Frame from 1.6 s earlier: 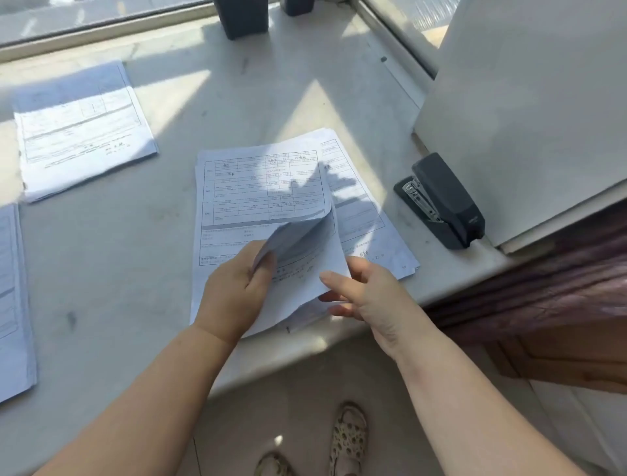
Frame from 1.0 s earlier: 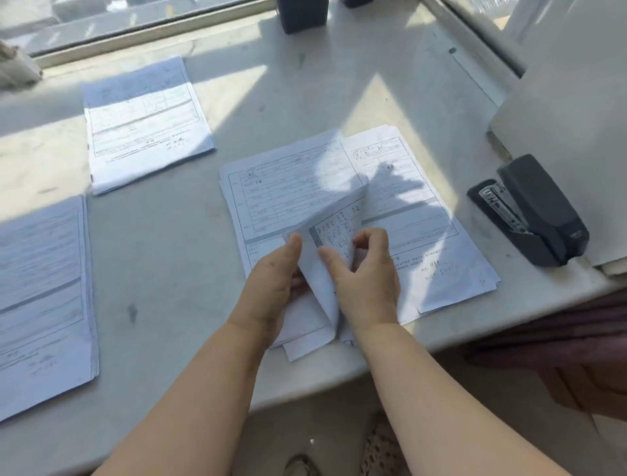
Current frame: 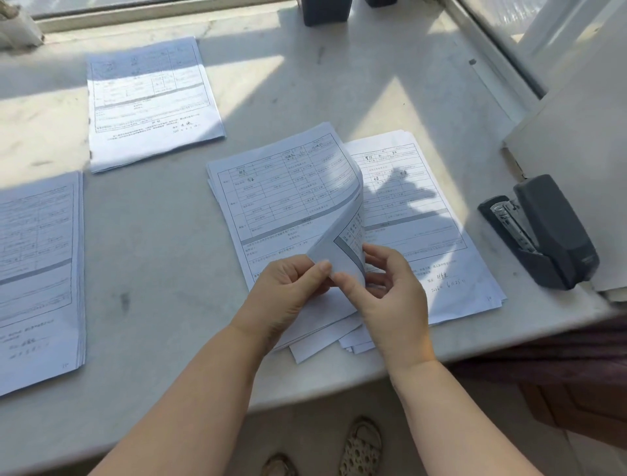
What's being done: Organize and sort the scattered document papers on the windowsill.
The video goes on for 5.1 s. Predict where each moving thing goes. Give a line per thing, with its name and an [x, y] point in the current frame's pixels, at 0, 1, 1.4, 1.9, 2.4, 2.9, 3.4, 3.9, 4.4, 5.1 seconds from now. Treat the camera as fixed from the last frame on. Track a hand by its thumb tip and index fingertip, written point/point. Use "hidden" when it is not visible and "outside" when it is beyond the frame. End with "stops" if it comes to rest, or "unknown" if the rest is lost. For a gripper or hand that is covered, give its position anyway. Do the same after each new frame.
stack of printed forms: [292, 221] [290, 221] [291, 222] [291, 222] [290, 222] [289, 222] [300, 228] [383, 234] [358, 232] [239, 106]
left hand: [337, 264]/[333, 286] [325, 276]/[340, 269] [325, 275]/[340, 267] [324, 274]/[341, 267] [321, 273]/[335, 275] [326, 273]/[341, 277] [326, 287]/[347, 268] [313, 273]/[293, 256] [319, 252]/[315, 236] [69, 208]/[37, 158]
right hand: [335, 272]/[360, 248] [357, 261]/[356, 255] [359, 261]/[355, 255] [357, 259]/[355, 254] [413, 259]/[399, 258] [408, 265]/[402, 265] [367, 220]/[363, 215] [474, 252]/[467, 237] [444, 231]/[439, 201] [261, 170]/[240, 101]

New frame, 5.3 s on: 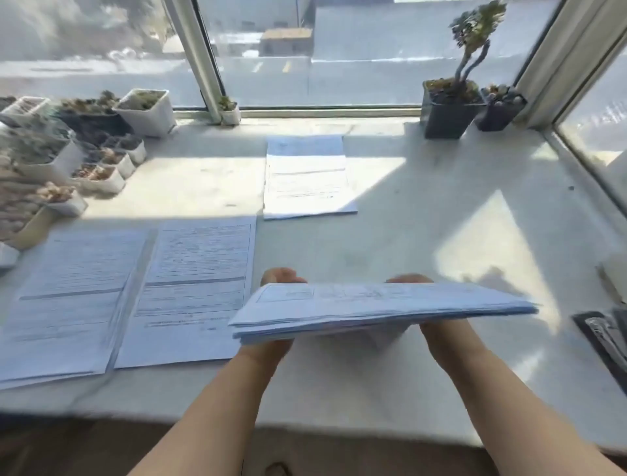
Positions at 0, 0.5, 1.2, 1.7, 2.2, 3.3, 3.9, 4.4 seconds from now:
stack of printed forms: [372, 309] [355, 306] [381, 307] [381, 307] [381, 307] [381, 307] [363, 317] [348, 327]
stack of printed forms: [69, 299] [69, 299] [69, 299] [69, 302] [67, 300] [92, 262] [346, 316] hidden
left hand: [307, 289]/[288, 287] [301, 315]/[306, 292] [129, 375]/[115, 327] [44, 411]/[58, 371] [35, 332]/[45, 330] [22, 304]/[5, 287] [297, 332]/[297, 318] [309, 320]/[305, 319]
right hand: [393, 298]/[388, 294] [381, 312]/[392, 290] [212, 351]/[199, 346] [134, 349]/[126, 343] [100, 347]/[102, 309] [115, 280]/[102, 267] [388, 318]/[387, 297] [403, 318]/[403, 325]

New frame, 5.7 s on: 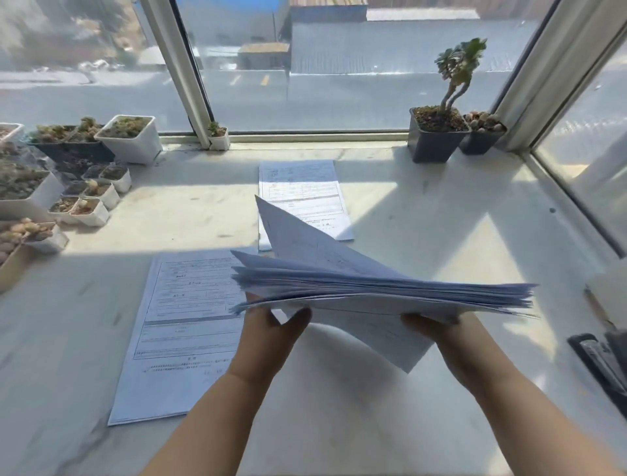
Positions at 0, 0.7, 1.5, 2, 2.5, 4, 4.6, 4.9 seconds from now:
stack of printed forms: [362, 299] [370, 284] [218, 308] [196, 328] [194, 323] [301, 192] [298, 216] [303, 229]
left hand: [308, 303]/[299, 277] [312, 297]/[300, 285] [157, 317]/[161, 306] [146, 352]/[150, 342] [152, 338]/[154, 316] [267, 207]/[274, 199] [266, 223]/[265, 224] [271, 237]/[270, 231]
right hand: [406, 323]/[394, 304] [406, 309]/[400, 279] [275, 311]/[269, 296] [246, 330]/[238, 322] [225, 323]/[232, 328] [340, 195]/[332, 185] [338, 212]/[340, 211] [334, 216]/[340, 214]

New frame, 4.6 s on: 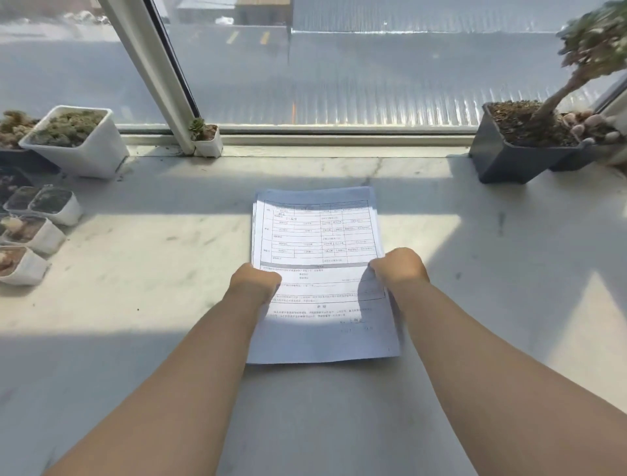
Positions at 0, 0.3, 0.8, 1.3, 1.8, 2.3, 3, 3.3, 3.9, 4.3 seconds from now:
stack of printed forms: [321, 275] [330, 303] outside hidden outside hidden outside outside outside outside
left hand: [275, 287]/[273, 285] [283, 314]/[280, 297] [269, 440]/[265, 403] outside outside outside outside outside outside outside
right hand: [380, 268]/[383, 270] [377, 279]/[384, 276] [364, 409]/[351, 380] outside outside outside outside outside outside outside

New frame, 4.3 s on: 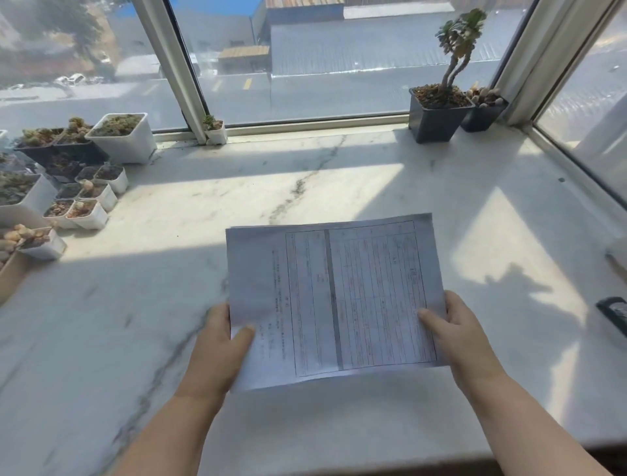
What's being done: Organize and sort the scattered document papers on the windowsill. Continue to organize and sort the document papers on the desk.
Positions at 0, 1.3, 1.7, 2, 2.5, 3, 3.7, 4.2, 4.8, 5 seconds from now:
stack of printed forms: [333, 302] [483, 331] [483, 331] [483, 331] hidden hidden hidden hidden hidden hidden
left hand: [255, 326]/[253, 307] [428, 399]/[426, 378] outside unknown
right hand: [419, 311]/[418, 299] [540, 422]/[527, 417] outside unknown

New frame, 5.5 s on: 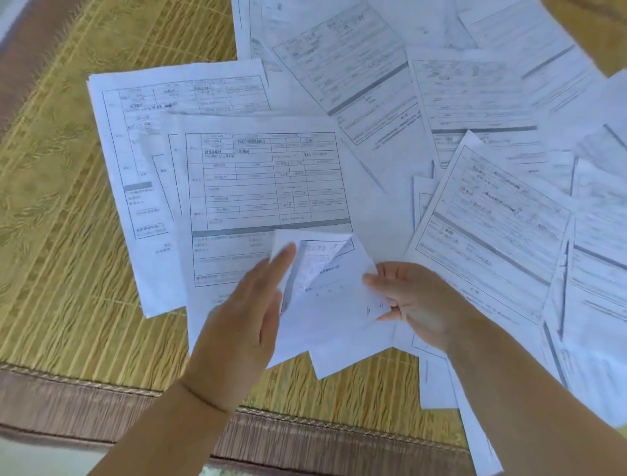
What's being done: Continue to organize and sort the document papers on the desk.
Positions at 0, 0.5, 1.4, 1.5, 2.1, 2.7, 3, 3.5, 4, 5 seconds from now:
thin bundle of printed forms: [266, 231] [266, 230] [264, 235] [264, 236] [266, 235] [292, 160] [294, 5] [271, 147] [237, 122] [37, 255]
left hand: [280, 293]/[298, 241] [317, 337]/[310, 300] [322, 328]/[305, 291] [301, 304]/[295, 296] [304, 309]/[294, 248] [194, 240]/[180, 213] [125, 173]/[108, 137] [114, 166]/[61, 159] [131, 184]/[95, 222] [37, 262]/[48, 215]
right hand: [360, 281]/[360, 293] [356, 270]/[391, 284] [346, 265]/[387, 287] [351, 266]/[360, 297] [387, 221]/[353, 260] [341, 240]/[345, 244] [346, 171]/[345, 153] [329, 159]/[339, 110] [290, 152]/[282, 145] [224, 275]/[236, 219]

